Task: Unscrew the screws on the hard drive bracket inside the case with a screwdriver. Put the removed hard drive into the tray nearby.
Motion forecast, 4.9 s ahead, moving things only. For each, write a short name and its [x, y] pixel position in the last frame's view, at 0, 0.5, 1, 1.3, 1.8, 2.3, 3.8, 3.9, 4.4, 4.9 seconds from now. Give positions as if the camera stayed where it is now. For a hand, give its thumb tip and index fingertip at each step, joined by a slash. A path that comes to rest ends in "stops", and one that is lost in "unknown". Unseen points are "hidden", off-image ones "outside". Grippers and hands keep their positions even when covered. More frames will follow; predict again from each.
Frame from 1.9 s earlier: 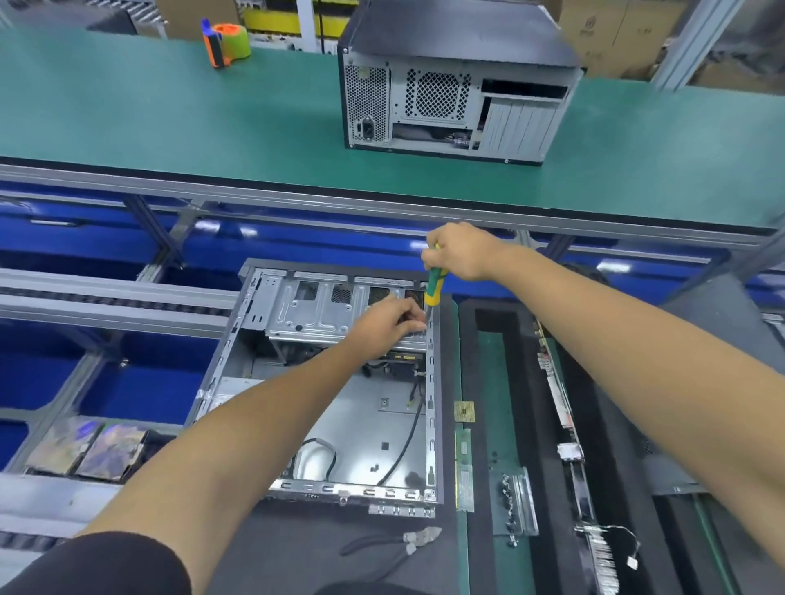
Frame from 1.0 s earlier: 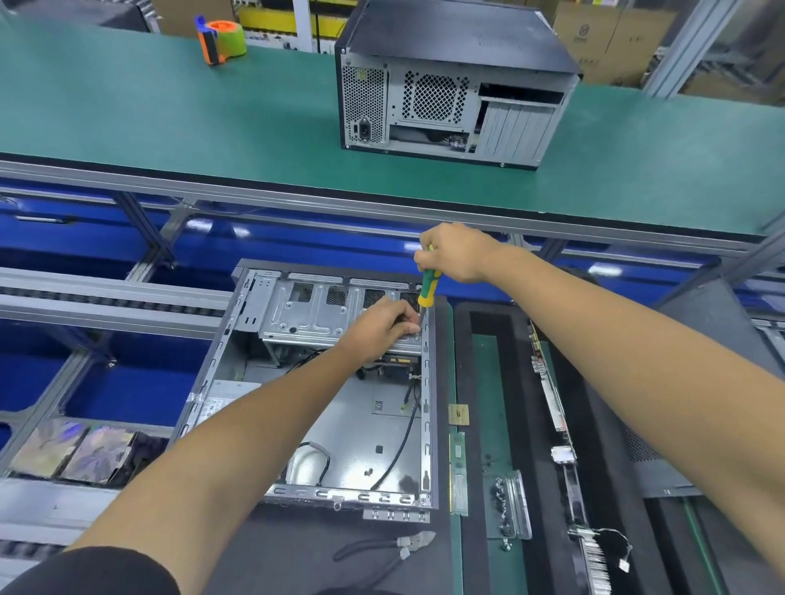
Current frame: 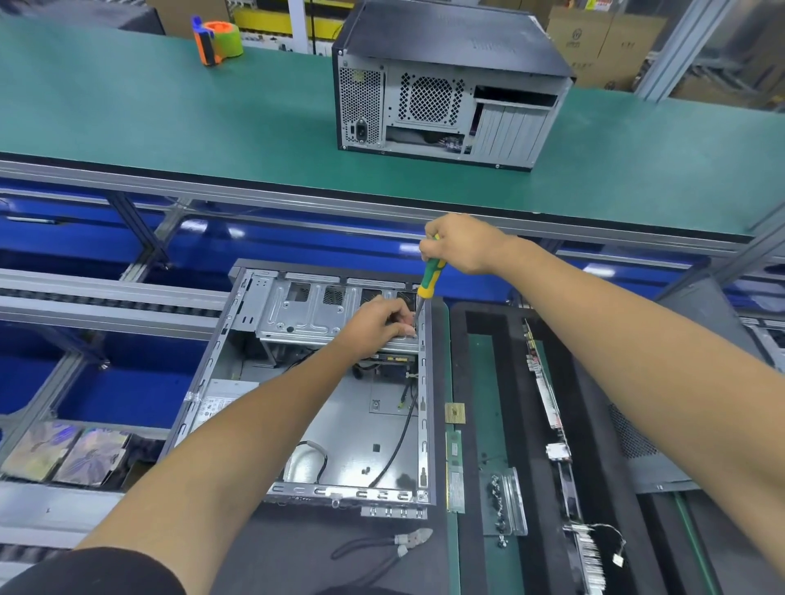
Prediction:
green and yellow screwdriver: [428, 283] [447, 296] [523, 364] [565, 408] [511, 366] [324, 375] [234, 407] [232, 408] [235, 406] hidden
hard drive: [390, 357] [390, 357] [390, 357] [390, 357] [390, 357] hidden [377, 357] [376, 357] [383, 368] [361, 390]
left hand: [414, 335]/[409, 327] [415, 326]/[414, 326] [496, 418]/[488, 407] [522, 468]/[509, 459] [472, 386]/[495, 389] [295, 375]/[284, 367] [241, 410]/[226, 383] [243, 410]/[226, 385] [250, 416]/[231, 382] [261, 433]/[255, 404]
right hand: [423, 246]/[436, 261] [440, 261]/[456, 272] [515, 329]/[523, 336] [552, 375]/[564, 380] [496, 326]/[509, 334] [335, 357]/[341, 354] [384, 358]/[380, 358] [384, 358]/[379, 361] [384, 378]/[381, 376] [367, 405]/[367, 403]

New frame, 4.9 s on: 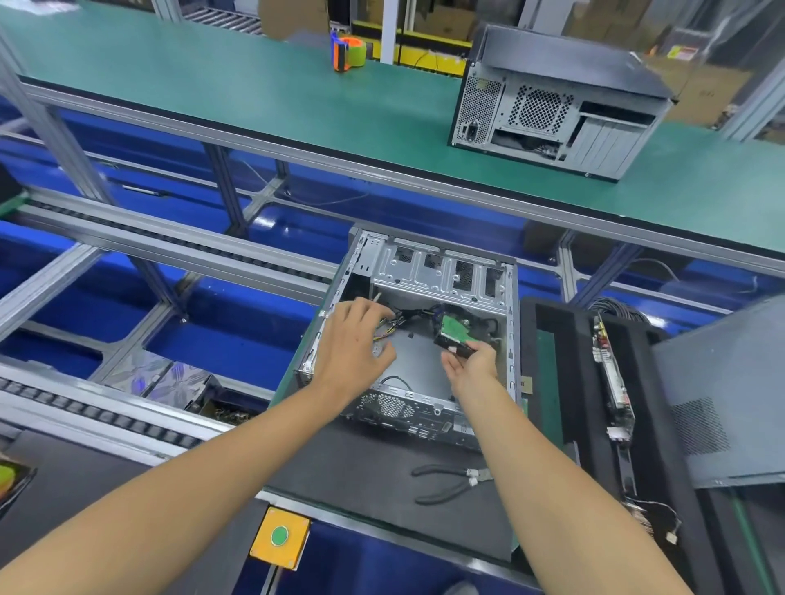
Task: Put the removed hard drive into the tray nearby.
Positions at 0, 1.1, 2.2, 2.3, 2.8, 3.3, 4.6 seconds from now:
hard drive: [456, 334] [458, 297] [674, 411] [687, 419] [731, 474] [747, 503] [713, 526]
left hand: [387, 342]/[386, 317] [441, 307]/[433, 290] [628, 416]/[633, 406] [634, 418]/[644, 411] [765, 525]/[764, 450] outside/[760, 470] [741, 571]/[725, 482]
right hand: [460, 347]/[457, 349] [531, 282]/[507, 304] [730, 435]/[737, 408] [745, 444]/[746, 414] [754, 494]/[766, 483] outside/[778, 496] [758, 541]/[736, 514]

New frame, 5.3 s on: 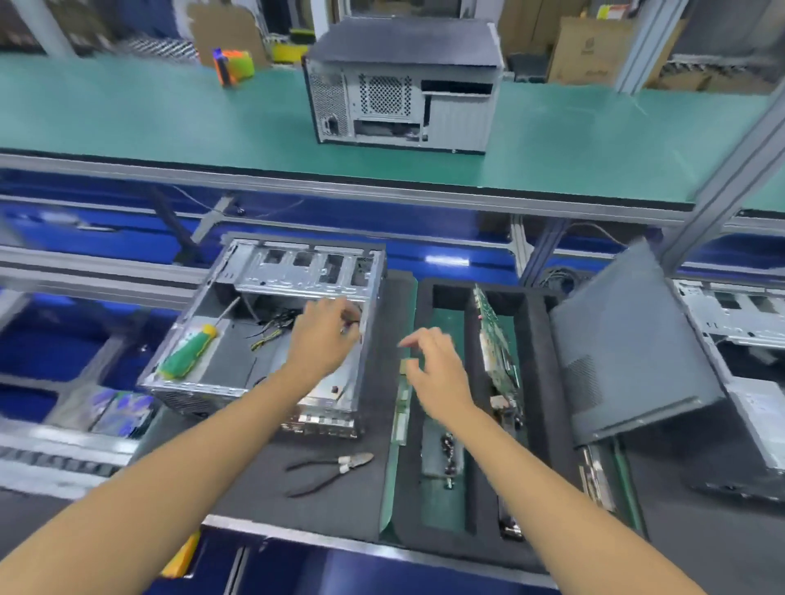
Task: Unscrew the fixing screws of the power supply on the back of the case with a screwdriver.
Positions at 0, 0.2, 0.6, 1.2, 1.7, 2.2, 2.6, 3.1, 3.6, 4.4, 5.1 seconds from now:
green and yellow screwdriver: [194, 347] [194, 347] [183, 344] [127, 451] [151, 453] [150, 453] [154, 451] [144, 475] [158, 444] [148, 473] [140, 466]
left hand: [352, 327]/[352, 319] [246, 324]/[222, 309] [194, 305]/[193, 307] [151, 414]/[145, 411] [168, 436]/[176, 404] [167, 437]/[173, 404] [170, 435]/[178, 404] [173, 430]/[185, 408] [174, 429]/[182, 413] [182, 423]/[178, 436] [168, 443]/[172, 429]
right hand: [410, 364]/[402, 349] [333, 364]/[338, 347] [334, 372]/[335, 356] [208, 410]/[182, 364] [224, 397]/[182, 362] stops

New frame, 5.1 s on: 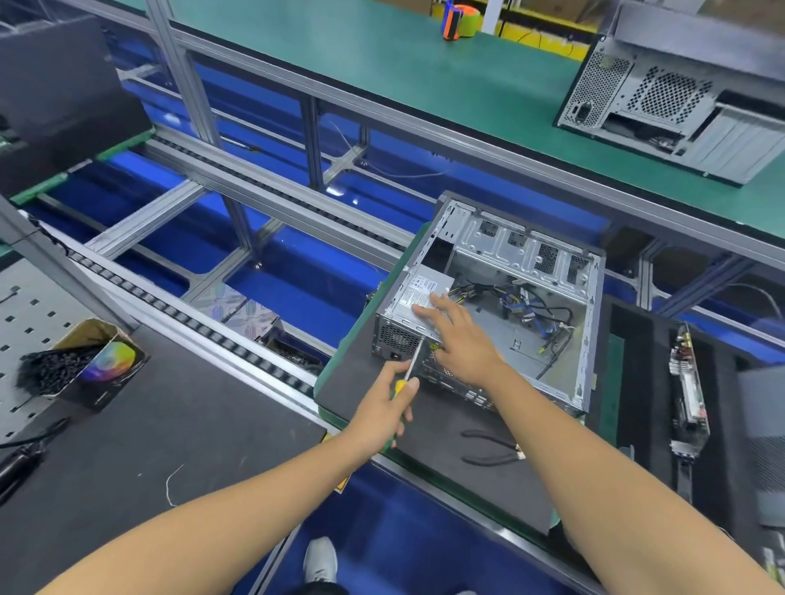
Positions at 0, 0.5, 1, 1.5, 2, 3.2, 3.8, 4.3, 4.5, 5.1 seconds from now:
green and yellow screwdriver: [400, 390] [386, 384] [385, 382] [390, 399] [386, 387] [404, 401] [399, 395] [399, 399] [394, 400] [381, 391]
left hand: [415, 377]/[415, 366] [393, 388]/[379, 378] [405, 377]/[383, 383] [401, 368]/[408, 394] [404, 382]/[380, 392] [412, 379]/[417, 404] [422, 372]/[412, 384] [419, 370]/[403, 388] [420, 372]/[404, 389] [411, 362]/[411, 363]
right hand: [445, 350]/[418, 307] [446, 351]/[419, 308] [446, 351]/[419, 307] [445, 351]/[420, 307] [445, 351]/[419, 307] [444, 351]/[419, 307] [442, 344]/[431, 307] [421, 380]/[397, 381] [404, 397]/[366, 392] [383, 375]/[366, 384]

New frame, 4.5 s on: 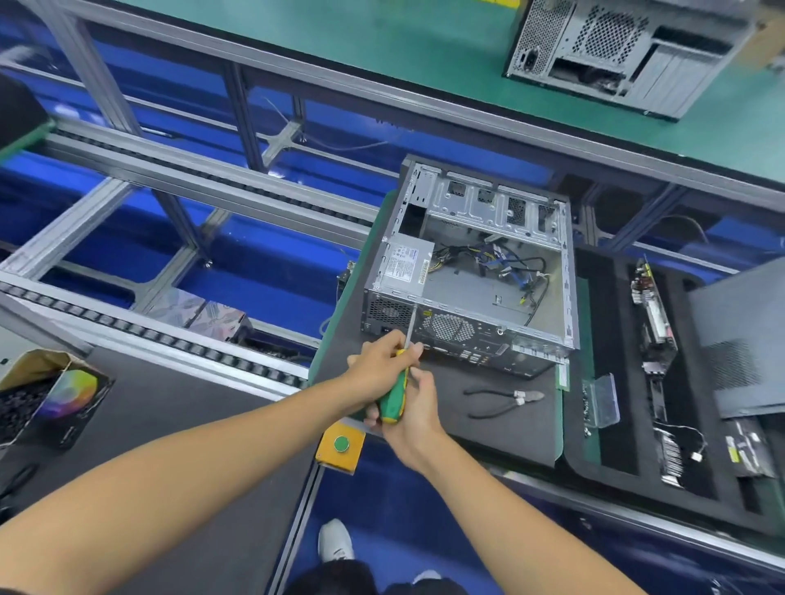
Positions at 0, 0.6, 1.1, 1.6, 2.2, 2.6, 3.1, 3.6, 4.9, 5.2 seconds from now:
green and yellow screwdriver: [399, 373] [384, 367] [402, 369] [400, 366] [400, 360] [395, 357] [395, 355] [392, 363] stops
left hand: [420, 341]/[406, 361] [409, 333]/[409, 334] [423, 248]/[414, 233] [444, 271]/[428, 240] [444, 269]/[428, 243] [442, 267]/[428, 243] [399, 287]/[397, 280] [400, 363]/[388, 382] [406, 362]/[385, 376] [409, 357]/[391, 369]
right hand: [408, 368]/[368, 370] [384, 351]/[368, 363] [398, 365]/[385, 374] [396, 362]/[386, 374] [405, 363]/[389, 373] [398, 359]/[385, 368] [392, 355]/[375, 360] [424, 305]/[446, 292] [402, 262]/[416, 236] [403, 260]/[417, 235]

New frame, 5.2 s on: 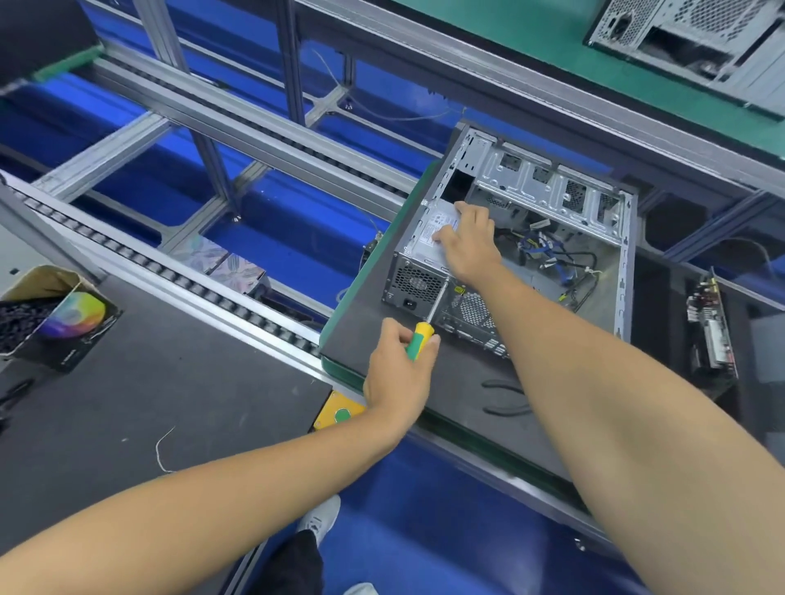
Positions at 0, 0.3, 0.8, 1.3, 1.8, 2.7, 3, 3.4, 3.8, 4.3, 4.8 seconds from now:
left hand: [432, 334]/[410, 344] [428, 326]/[404, 340] [425, 323]/[434, 355] [436, 346]/[411, 341] [431, 321]/[433, 346] [434, 338]/[417, 344] [432, 331]/[428, 346] [435, 334]/[414, 344] [419, 319]/[432, 353] [438, 329]/[424, 348] [442, 321]/[434, 344]

